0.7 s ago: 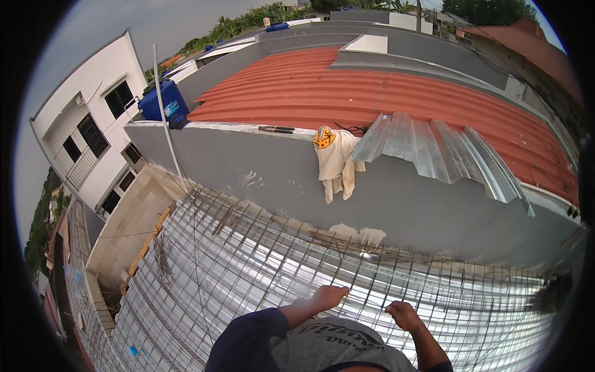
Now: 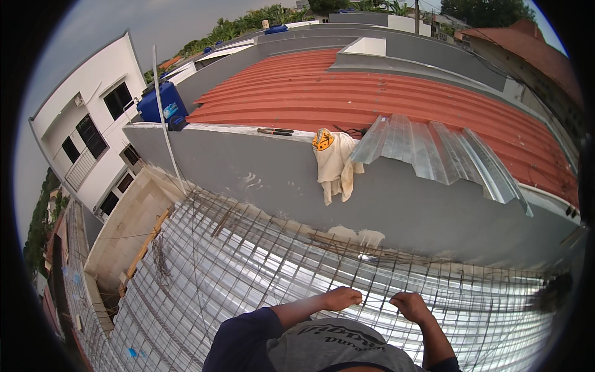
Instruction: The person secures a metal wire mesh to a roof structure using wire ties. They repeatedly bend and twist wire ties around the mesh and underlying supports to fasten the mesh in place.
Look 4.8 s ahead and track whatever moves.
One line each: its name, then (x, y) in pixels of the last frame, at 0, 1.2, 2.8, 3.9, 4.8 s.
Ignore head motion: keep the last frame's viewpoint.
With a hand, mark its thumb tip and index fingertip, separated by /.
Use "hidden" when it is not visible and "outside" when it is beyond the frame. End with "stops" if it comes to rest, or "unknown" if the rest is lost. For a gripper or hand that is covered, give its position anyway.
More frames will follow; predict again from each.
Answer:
left hand: (360, 301)/(356, 301) (347, 294)/(345, 297) (346, 302)/(344, 304) (360, 300)/(358, 300) (359, 304)/(358, 303)
right hand: (390, 304)/(392, 302) (397, 301)/(400, 302) (387, 297)/(385, 307) (378, 303)/(376, 303) (381, 301)/(381, 299)

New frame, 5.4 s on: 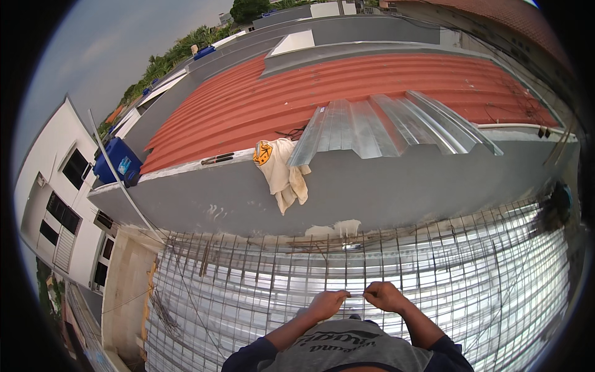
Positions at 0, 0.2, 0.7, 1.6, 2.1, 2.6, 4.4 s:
thin metal wire tie: (357, 296) (363, 299) (375, 293) (437, 246) (472, 251) hidden (503, 135)
left hand: (346, 298)/(348, 295) (350, 303)/(353, 301) (362, 296)/(362, 296) (434, 247)/(433, 249) (463, 250)/(461, 254) (493, 224)/(490, 228) (505, 137)/(501, 134)
right hand: (365, 298)/(366, 294) (370, 296)/(369, 298) (383, 289)/(377, 297) (443, 246)/(438, 251) (483, 247)/(480, 253) (557, 177)/(555, 175) (541, 137)/(545, 135)

